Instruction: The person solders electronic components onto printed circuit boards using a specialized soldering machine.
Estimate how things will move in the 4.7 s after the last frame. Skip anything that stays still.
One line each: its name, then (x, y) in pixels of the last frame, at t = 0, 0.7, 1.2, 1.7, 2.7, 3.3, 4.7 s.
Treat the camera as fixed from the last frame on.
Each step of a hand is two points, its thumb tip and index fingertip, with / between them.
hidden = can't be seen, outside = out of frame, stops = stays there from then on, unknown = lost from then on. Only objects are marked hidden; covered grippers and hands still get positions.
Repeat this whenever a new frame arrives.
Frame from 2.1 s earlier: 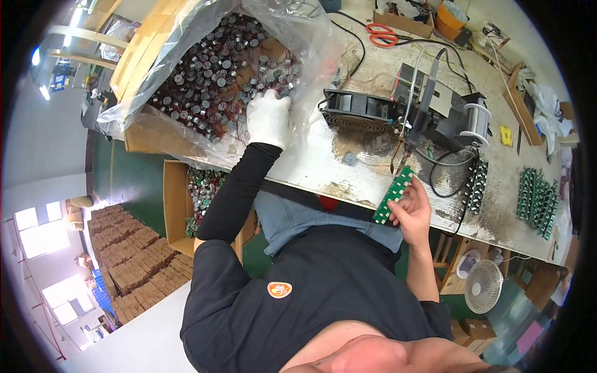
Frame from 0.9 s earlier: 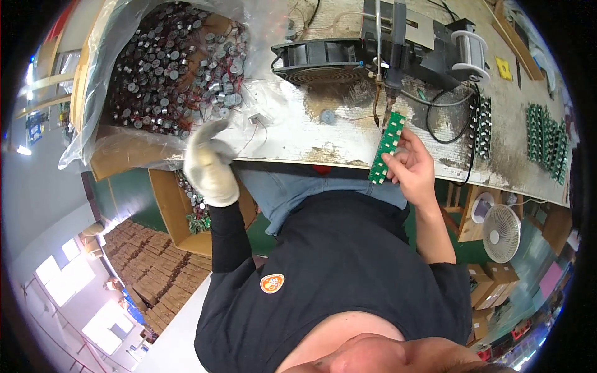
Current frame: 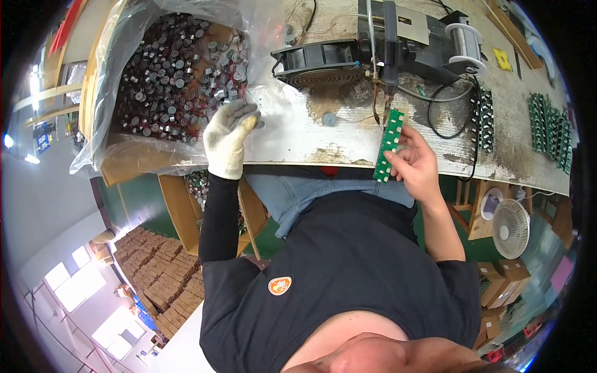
left hand: (250, 116)/(245, 102) (342, 142)/(343, 143) (366, 147)/(368, 147) (369, 141)/(370, 142) (371, 143)/(370, 145) (334, 141)/(325, 131) (330, 141)/(328, 131)
right hand: (389, 155)/(397, 127) (388, 159)/(394, 130) (387, 164)/(394, 133) (388, 166)/(396, 133) (388, 169)/(395, 135) (397, 161)/(406, 130) (390, 163)/(402, 126)

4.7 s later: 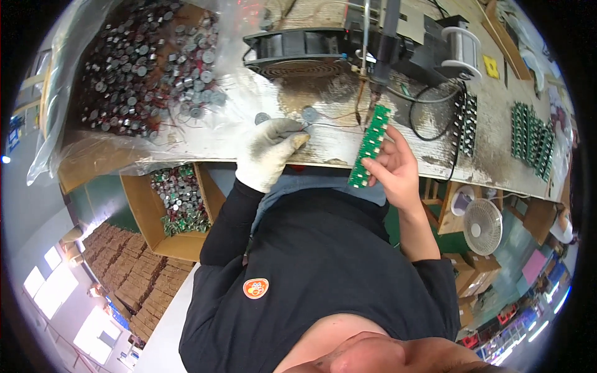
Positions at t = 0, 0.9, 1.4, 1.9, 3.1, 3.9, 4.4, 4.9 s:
round silver wired component: (262, 119) (304, 124) stops
round silver wired component: hidden hidden hidden hidden hidden hidden (219, 103) (251, 111)
left hand: (303, 137)/(301, 126) (347, 143)/(348, 144) (346, 141)/(348, 142) (347, 141)/(347, 142) (283, 123)/(271, 109) (223, 104)/(214, 101) (229, 113)/(218, 108) (249, 95)/(240, 89)

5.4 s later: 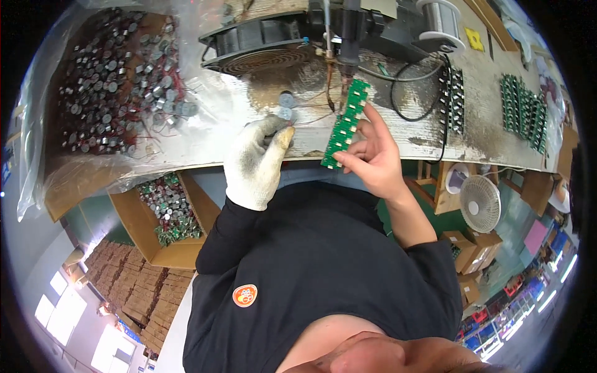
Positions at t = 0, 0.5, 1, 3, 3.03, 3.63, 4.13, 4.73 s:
left hand: (285, 133)/(283, 127) (327, 134)/(325, 139) (330, 131)/(325, 137) (328, 131)/(323, 133) (328, 131)/(323, 133) (327, 125)/(325, 130) stops

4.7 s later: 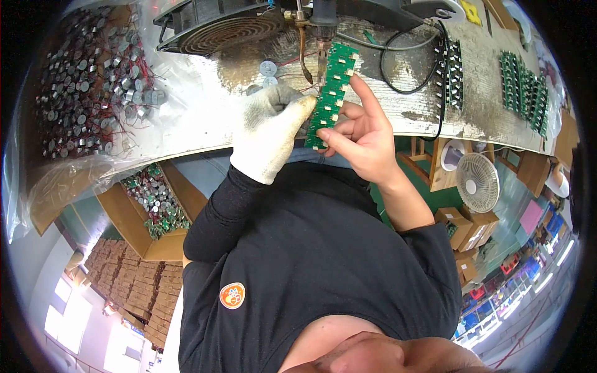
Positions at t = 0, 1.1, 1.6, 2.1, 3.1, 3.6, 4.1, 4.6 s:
round silver wired component: hidden (160, 99) (166, 92) (155, 117) (237, 109) (241, 108) hidden hidden
left hand: (307, 99)/(308, 104) (165, 109)/(149, 104) (185, 99)/(163, 94) (190, 120)/(181, 121) (283, 111)/(289, 108) (299, 119)/(301, 108) (309, 111)/(308, 113) (312, 104)/(309, 109)

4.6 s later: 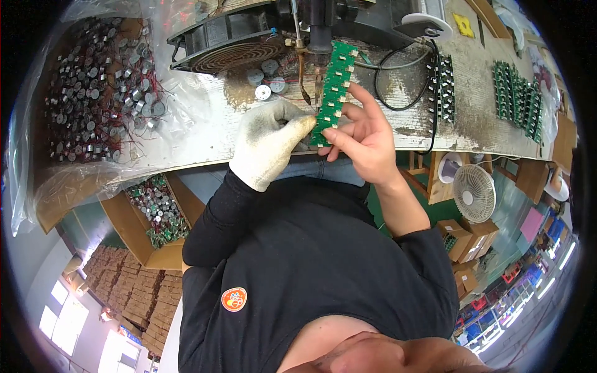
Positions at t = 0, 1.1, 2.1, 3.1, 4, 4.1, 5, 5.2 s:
left hand: (309, 121)/(307, 125) (308, 123)/(308, 129) (304, 116)/(306, 122) (227, 128)/(211, 122) (180, 130)/(174, 131) (178, 126)/(173, 128) (296, 121)/(300, 120) (297, 120)/(302, 120)

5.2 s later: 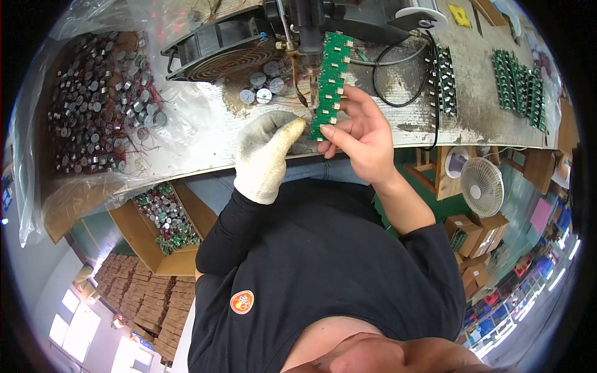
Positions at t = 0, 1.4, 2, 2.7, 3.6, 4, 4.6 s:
green circuit board strip: (331, 86) (336, 84) (333, 86) (333, 86) (341, 79) (351, 81) (337, 81)
left hand: (296, 122)/(302, 122) (296, 120)/(304, 121) (302, 123)/(303, 122) (303, 124)/(302, 124) (251, 145)/(242, 135) (177, 136)/(157, 130) (176, 128)/(165, 125)
right hand: (329, 131)/(336, 88) (330, 130)/(340, 86) (330, 132)/(339, 88) (329, 131)/(338, 89) (333, 122)/(348, 85) (343, 120)/(356, 85) (333, 124)/(343, 85)

